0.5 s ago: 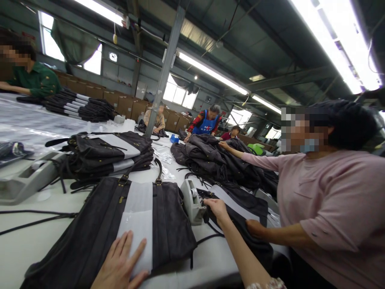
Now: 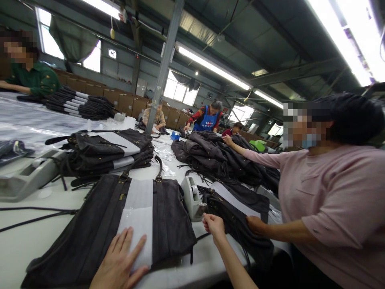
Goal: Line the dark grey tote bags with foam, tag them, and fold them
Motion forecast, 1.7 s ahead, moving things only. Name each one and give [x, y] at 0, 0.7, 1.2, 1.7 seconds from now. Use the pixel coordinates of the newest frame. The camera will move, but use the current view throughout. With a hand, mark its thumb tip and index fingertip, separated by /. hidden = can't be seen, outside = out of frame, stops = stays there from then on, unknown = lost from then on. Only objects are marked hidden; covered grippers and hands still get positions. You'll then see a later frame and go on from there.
piece of clear tape: [202, 210] [194, 211] [145, 203] [142, 197]
right hand: [203, 209]/[202, 216] [193, 212]/[195, 219] [151, 203]/[151, 204] [144, 204]/[144, 195]

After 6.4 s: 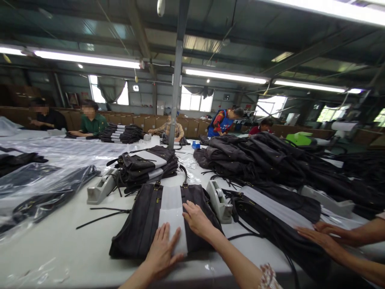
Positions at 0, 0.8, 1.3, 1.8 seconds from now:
left hand: [182, 255]/[179, 228] [131, 223]/[124, 212] [129, 234]/[127, 234] [125, 226]/[130, 226]
right hand: [184, 213]/[181, 207] [189, 214]/[192, 202] [193, 208]/[193, 200] [205, 206]/[209, 213]

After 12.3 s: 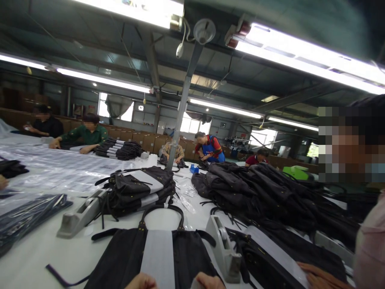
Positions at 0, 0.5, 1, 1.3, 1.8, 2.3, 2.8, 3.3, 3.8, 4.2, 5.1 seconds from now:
white hang tag with string: [187, 271] outside outside outside [181, 288] [170, 260] [161, 239] [162, 243] [157, 232] [159, 237] hidden

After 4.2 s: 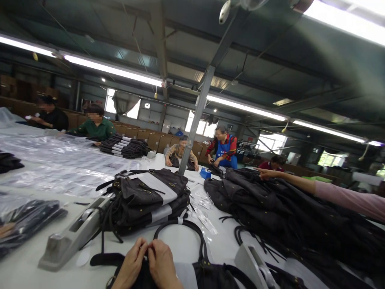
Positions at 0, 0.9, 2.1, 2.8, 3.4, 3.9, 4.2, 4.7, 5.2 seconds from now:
white hang tag with string: [179, 283] hidden [145, 282] [139, 280] [149, 240] [145, 245] [145, 245] [143, 243] hidden
left hand: [148, 242]/[148, 248] [152, 247]/[152, 253] [133, 232]/[132, 241] [133, 234]/[134, 238] [143, 241]/[143, 234] [142, 238]/[142, 232] [141, 236]/[142, 232] [146, 239]/[147, 236] [145, 242]/[147, 232]
right hand: [153, 247]/[148, 252] [155, 246]/[152, 251] [164, 278]/[145, 276] [151, 276]/[138, 279] [155, 241]/[149, 237] [150, 245]/[143, 239] [151, 242]/[143, 241] [148, 250]/[144, 244] [150, 248]/[145, 236]

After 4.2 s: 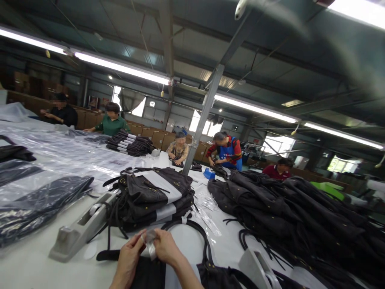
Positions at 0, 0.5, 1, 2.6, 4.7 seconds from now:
white hang tag with string: [150, 243] [148, 241] hidden outside outside
left hand: [146, 234]/[147, 230] [151, 238]/[152, 234] [150, 240]/[152, 231] outside/[123, 284] outside
right hand: [156, 241]/[148, 239] [153, 249]/[149, 242] [155, 247]/[150, 235] outside outside

